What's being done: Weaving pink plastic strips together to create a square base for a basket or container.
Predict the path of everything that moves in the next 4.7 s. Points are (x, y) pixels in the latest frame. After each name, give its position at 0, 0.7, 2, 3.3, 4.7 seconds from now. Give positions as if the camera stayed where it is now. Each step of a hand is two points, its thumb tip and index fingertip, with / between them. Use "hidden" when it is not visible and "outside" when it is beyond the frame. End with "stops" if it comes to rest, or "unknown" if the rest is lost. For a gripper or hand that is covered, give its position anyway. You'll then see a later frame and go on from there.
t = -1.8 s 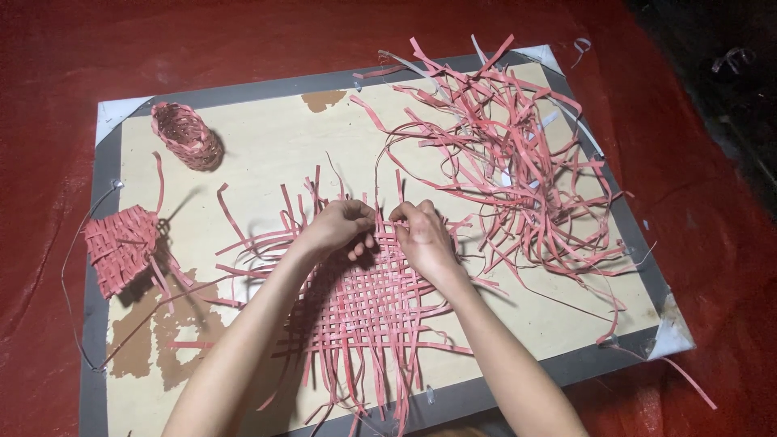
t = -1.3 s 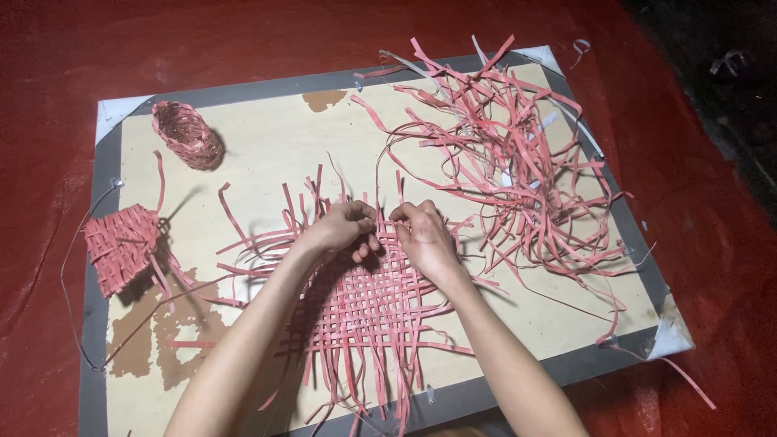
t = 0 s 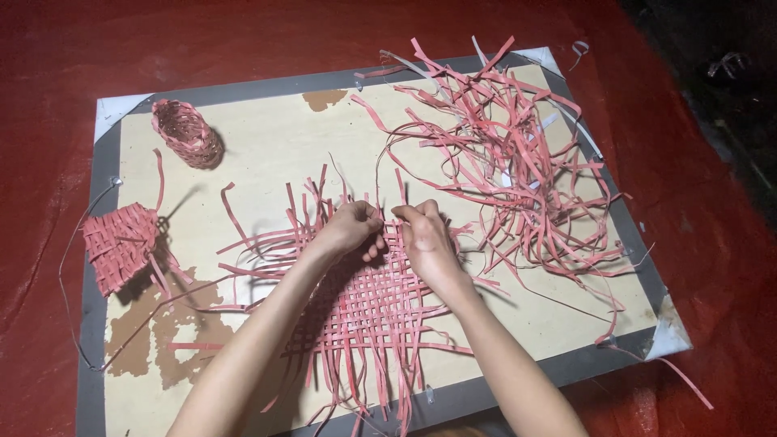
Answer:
left hand: (381, 223)/(381, 223) (380, 223)/(380, 225) (384, 220)/(382, 226) (382, 220)/(381, 226) (322, 264)/(323, 230)
right hand: (408, 230)/(393, 217) (399, 230)/(394, 222) (395, 233)/(394, 225) (396, 232)/(397, 235) (397, 262)/(390, 229)

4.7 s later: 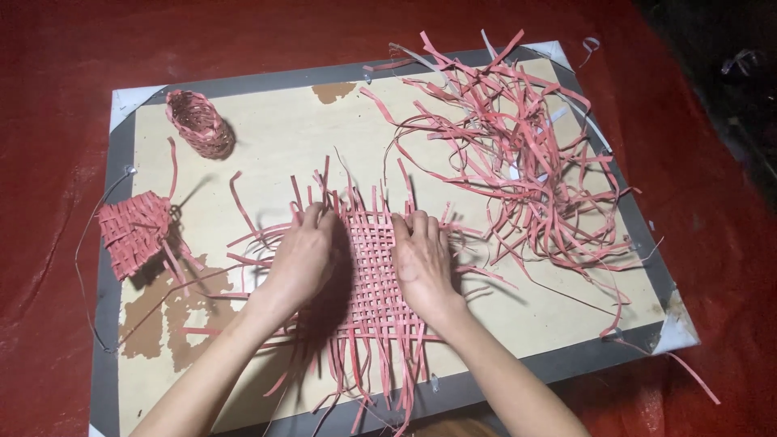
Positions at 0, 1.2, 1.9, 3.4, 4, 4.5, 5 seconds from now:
left hand: (329, 255)/(330, 221) (332, 262)/(337, 222) (333, 262)/(334, 224) (330, 255)/(333, 212) (329, 362)/(363, 310) (353, 340)/(380, 299) (354, 339)/(385, 307)
right hand: (403, 254)/(396, 221) (379, 258)/(377, 220) (386, 266)/(380, 222) (400, 243)/(381, 216) (425, 325)/(416, 310) (422, 364)/(402, 340) (420, 375)/(396, 356)

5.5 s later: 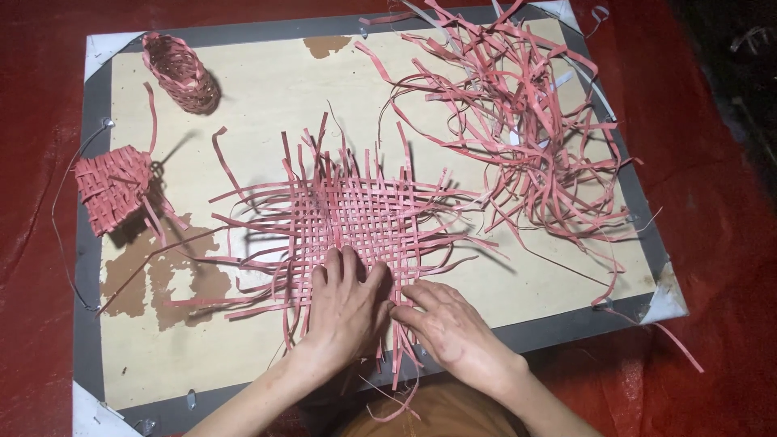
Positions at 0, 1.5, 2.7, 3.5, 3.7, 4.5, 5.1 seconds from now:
left hand: (387, 299)/(375, 263) (379, 284)/(380, 226) (397, 283)/(380, 225) (393, 282)/(380, 225) (392, 283)/(380, 225) (349, 253)/(373, 217) (371, 258)/(404, 234)
right hand: (411, 328)/(393, 310) (416, 339)/(420, 331) (406, 335)/(409, 320) (397, 335)/(414, 326) (402, 341)/(407, 331) (436, 286)/(415, 260) (436, 287)/(431, 267)

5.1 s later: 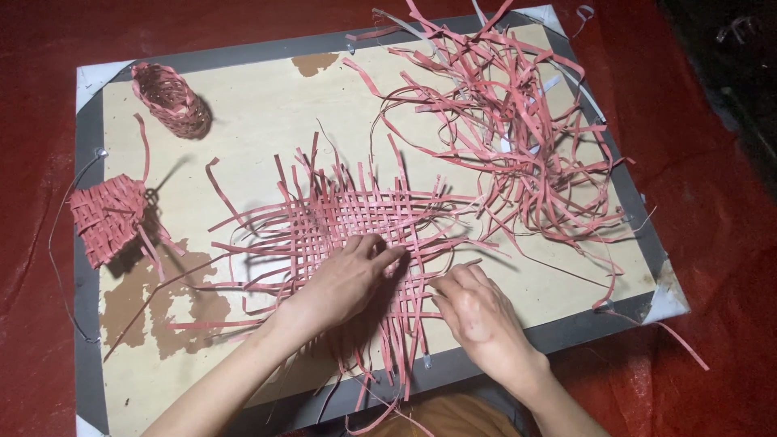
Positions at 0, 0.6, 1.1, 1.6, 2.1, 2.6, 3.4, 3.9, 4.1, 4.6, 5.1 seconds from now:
left hand: (369, 274)/(400, 248) (374, 255)/(416, 220) (369, 258)/(413, 220) (369, 258)/(408, 212) (369, 238)/(409, 197) (413, 243)/(407, 196) (420, 258)/(407, 196) (418, 259)/(406, 196) (419, 265)/(409, 196) (395, 316)/(402, 231) (388, 314)/(399, 236)
right hand: (435, 300)/(428, 281) (421, 295)/(421, 263) (417, 298)/(416, 264) (416, 300)/(415, 267) (416, 301)/(415, 266) (417, 302)/(416, 267) (431, 309)/(421, 274) (416, 306)/(420, 283) (436, 307)/(432, 273) (425, 316)/(421, 291) (423, 307)/(421, 293)

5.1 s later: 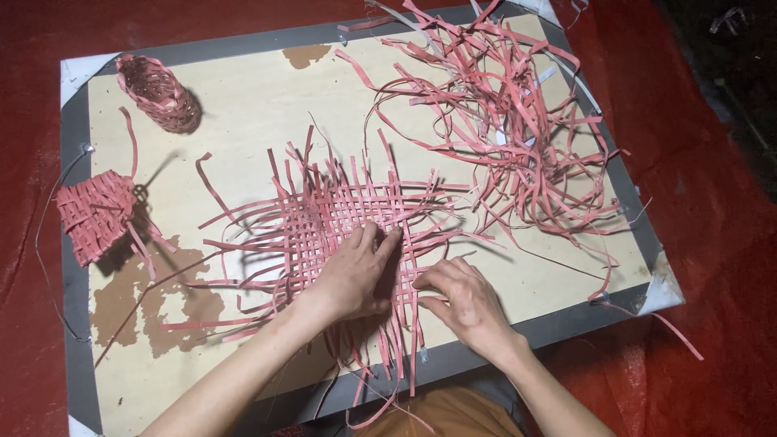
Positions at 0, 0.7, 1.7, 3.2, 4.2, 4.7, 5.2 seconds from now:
left hand: (384, 310)/(395, 231) (385, 309)/(396, 226) (365, 318)/(384, 252) (366, 319)/(384, 253) (287, 261)/(293, 242) (299, 252)/(308, 241) (294, 263)/(298, 253)
right hand: (420, 303)/(417, 289) (430, 300)/(420, 286) (418, 290)/(415, 278) (405, 264)/(406, 244) (376, 246)/(368, 224) (372, 247)/(370, 232) (371, 245)/(371, 232)

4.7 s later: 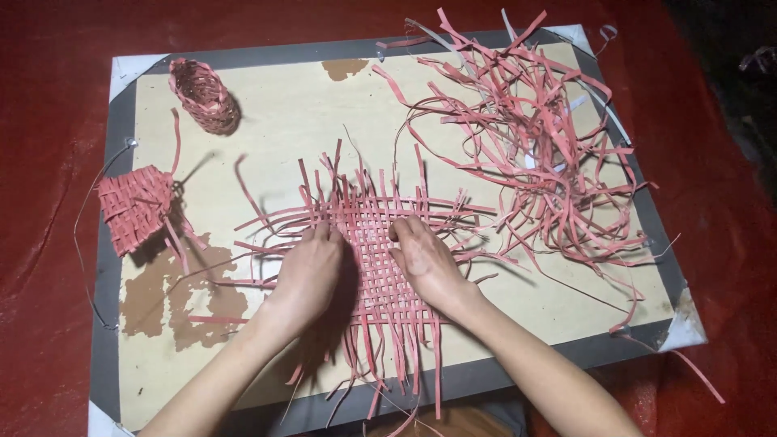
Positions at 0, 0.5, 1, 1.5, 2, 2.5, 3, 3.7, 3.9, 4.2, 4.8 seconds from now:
left hand: (323, 256)/(332, 246) (316, 266)/(321, 257) (315, 260)/(326, 256) (340, 268)/(347, 250) (335, 265)/(346, 254) (340, 266)/(342, 245) (341, 268)/(342, 242) (340, 267)/(341, 245) (341, 270)/(340, 244) (344, 273)/(333, 236) (344, 274)/(330, 233)
right hand: (394, 257)/(393, 243) (393, 255)/(394, 242) (391, 254)/(393, 244) (393, 255)/(380, 239) (394, 254)/(387, 244) (394, 254)/(388, 235) (393, 253)/(388, 234) (392, 253)/(389, 235) (393, 254)/(388, 232) (393, 254)/(383, 224) (393, 255)/(382, 227)

